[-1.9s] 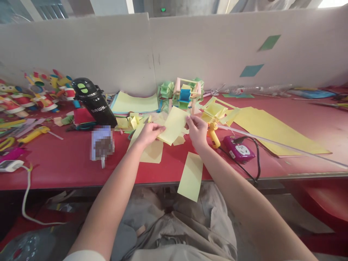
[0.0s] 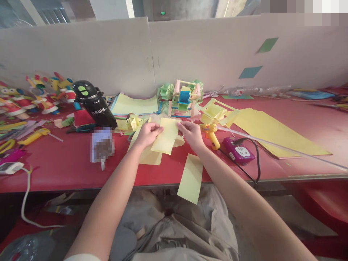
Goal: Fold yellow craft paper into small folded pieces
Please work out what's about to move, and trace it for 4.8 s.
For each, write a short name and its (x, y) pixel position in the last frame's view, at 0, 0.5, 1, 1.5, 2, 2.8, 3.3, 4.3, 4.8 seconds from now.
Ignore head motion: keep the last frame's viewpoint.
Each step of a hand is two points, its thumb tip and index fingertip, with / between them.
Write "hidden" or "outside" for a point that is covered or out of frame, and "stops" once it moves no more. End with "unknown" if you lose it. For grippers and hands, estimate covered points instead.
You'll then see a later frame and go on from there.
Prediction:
left hand: (166, 128)/(162, 131) (166, 128)/(163, 130) (166, 129)/(166, 125) (159, 124)/(163, 125) (164, 127)/(160, 123) (163, 124)/(161, 123) (166, 128)/(162, 126) (169, 133)/(169, 128) (167, 132)/(168, 128)
right hand: (177, 122)/(177, 129) (173, 126)/(178, 133) (173, 127)/(174, 130) (176, 129)/(170, 126) (177, 127)/(171, 120) (174, 127)/(173, 125) (173, 128)/(173, 125) (171, 130)/(173, 130) (171, 129)/(174, 130)

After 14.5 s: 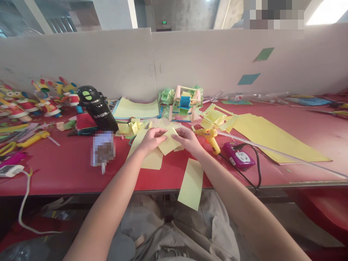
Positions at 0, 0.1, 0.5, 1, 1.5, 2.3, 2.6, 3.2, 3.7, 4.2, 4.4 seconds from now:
right hand: (171, 135)/(171, 134) (171, 135)/(172, 134) (170, 136)/(171, 137) (170, 136)/(169, 137) (170, 136)/(171, 139) (170, 136)/(170, 140) (173, 132)/(172, 134) (173, 140)/(173, 138) (178, 143)/(170, 139) (172, 134)/(174, 136) (172, 134)/(174, 137)

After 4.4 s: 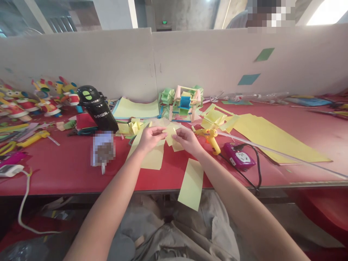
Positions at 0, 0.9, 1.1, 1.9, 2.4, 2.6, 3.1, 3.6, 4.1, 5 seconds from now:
left hand: (169, 134)/(167, 129) (172, 137)/(168, 132) (172, 138)/(169, 133) (170, 135)/(166, 137) (164, 129)/(161, 134) (162, 128)/(161, 131) (170, 135)/(167, 125) (167, 137)/(167, 128) (169, 139)/(167, 130) (170, 140)/(168, 136)
right hand: (172, 134)/(175, 137) (173, 133)/(175, 139) (173, 132)/(173, 137) (171, 136)/(173, 141) (170, 138)/(169, 129) (167, 145)/(168, 127) (172, 133)/(169, 133) (174, 133)/(172, 127) (177, 131)/(176, 131) (179, 130)/(182, 132)

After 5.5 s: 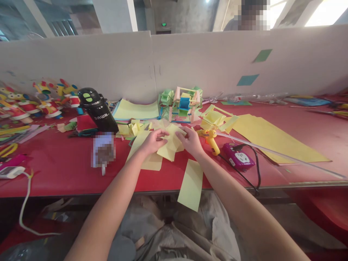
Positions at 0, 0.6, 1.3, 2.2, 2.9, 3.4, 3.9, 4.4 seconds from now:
small pale yellow paper sheet: (170, 144) (171, 145) (171, 135) (174, 134) (174, 141) (174, 141) (173, 138) (171, 136)
left hand: (169, 141)/(168, 136) (168, 132)/(170, 136) (164, 130)/(163, 132) (167, 134)/(164, 132) (173, 138)/(172, 138) (172, 137)/(172, 139) (169, 134)/(169, 136) (167, 131)/(167, 133)
right hand: (176, 132)/(176, 133) (171, 138)/(171, 142) (177, 133)/(179, 133) (170, 136)/(174, 140) (172, 136)/(172, 138) (172, 136)/(171, 138) (172, 137)/(166, 137) (169, 140)/(163, 136)

